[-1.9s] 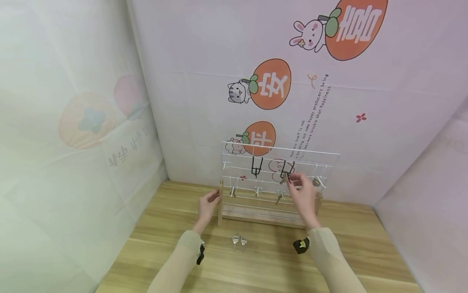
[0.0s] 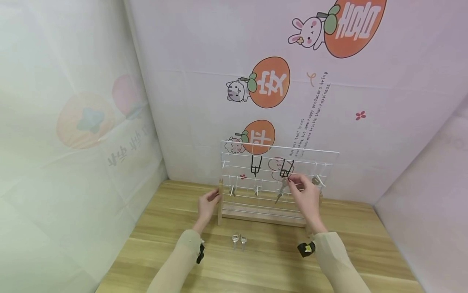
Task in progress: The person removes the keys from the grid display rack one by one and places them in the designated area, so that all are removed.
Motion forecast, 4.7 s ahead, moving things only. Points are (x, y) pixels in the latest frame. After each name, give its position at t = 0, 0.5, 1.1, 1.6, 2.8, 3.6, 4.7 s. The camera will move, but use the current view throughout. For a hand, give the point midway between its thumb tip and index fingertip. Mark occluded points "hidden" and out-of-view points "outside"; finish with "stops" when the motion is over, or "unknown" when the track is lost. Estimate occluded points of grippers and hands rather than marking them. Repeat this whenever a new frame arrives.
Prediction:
silver key: (284, 184) (285, 187) (286, 191) (277, 203) (264, 229) (258, 240) (253, 243)
right hand: (293, 180) (295, 182) (294, 186) (286, 198) (269, 225) (263, 234) (259, 237)

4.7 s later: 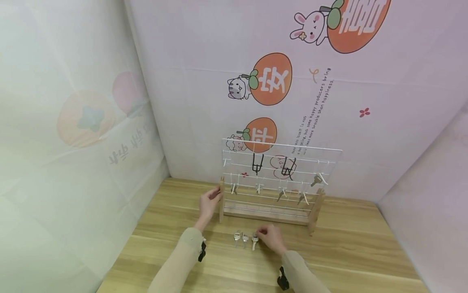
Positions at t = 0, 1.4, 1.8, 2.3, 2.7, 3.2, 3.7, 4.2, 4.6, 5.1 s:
right hand: (261, 235) (260, 234) (261, 234) (263, 234) (270, 232) (280, 220) (296, 207) (312, 196) (324, 189) (329, 183)

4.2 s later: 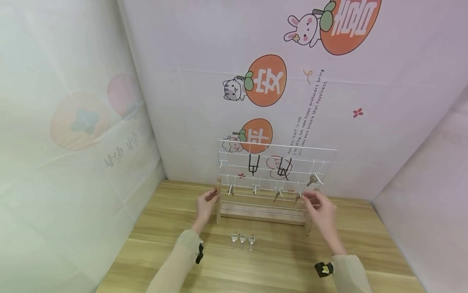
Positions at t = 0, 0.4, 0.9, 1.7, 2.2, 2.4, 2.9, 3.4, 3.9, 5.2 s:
silver key: (312, 179) (312, 179) (312, 179) (312, 179) (312, 181) (311, 182) (310, 182) (309, 184) (313, 187) (316, 191)
right hand: (308, 196) (319, 189) (324, 182) (321, 177) (321, 177) (321, 178) (322, 178) (322, 179) (324, 181) (330, 183)

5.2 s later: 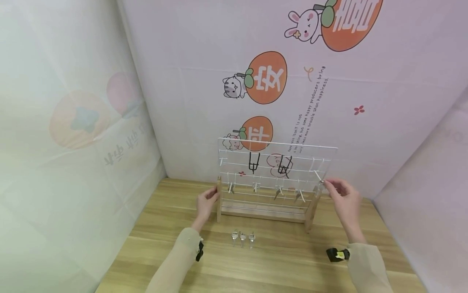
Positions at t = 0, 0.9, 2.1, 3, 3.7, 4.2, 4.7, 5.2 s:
silver key: (317, 189) (318, 195) (287, 225) (270, 237) (262, 238) stops
right hand: (331, 181) (329, 189) (294, 219) (277, 230) (268, 232) stops

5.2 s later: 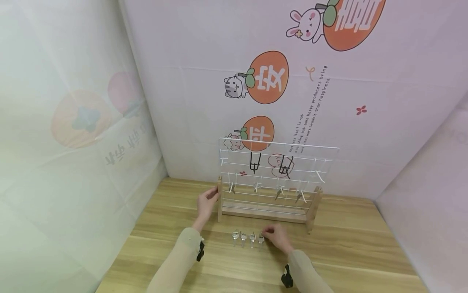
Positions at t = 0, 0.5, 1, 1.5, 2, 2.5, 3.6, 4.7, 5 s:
right hand: (267, 235) (267, 233) (266, 232) (267, 228) (259, 215) (252, 205) (239, 189) stops

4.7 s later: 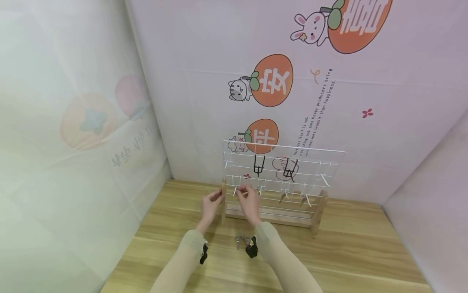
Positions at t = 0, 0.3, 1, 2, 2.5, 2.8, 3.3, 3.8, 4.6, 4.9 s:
silver key: (236, 194) (237, 195) (236, 198) (234, 199) (232, 202) (233, 202) (234, 204) (245, 217) (266, 234) (271, 240)
right hand: (241, 191) (241, 191) (241, 194) (240, 194) (239, 197) (240, 198) (242, 202) (253, 212) (274, 230) (278, 234)

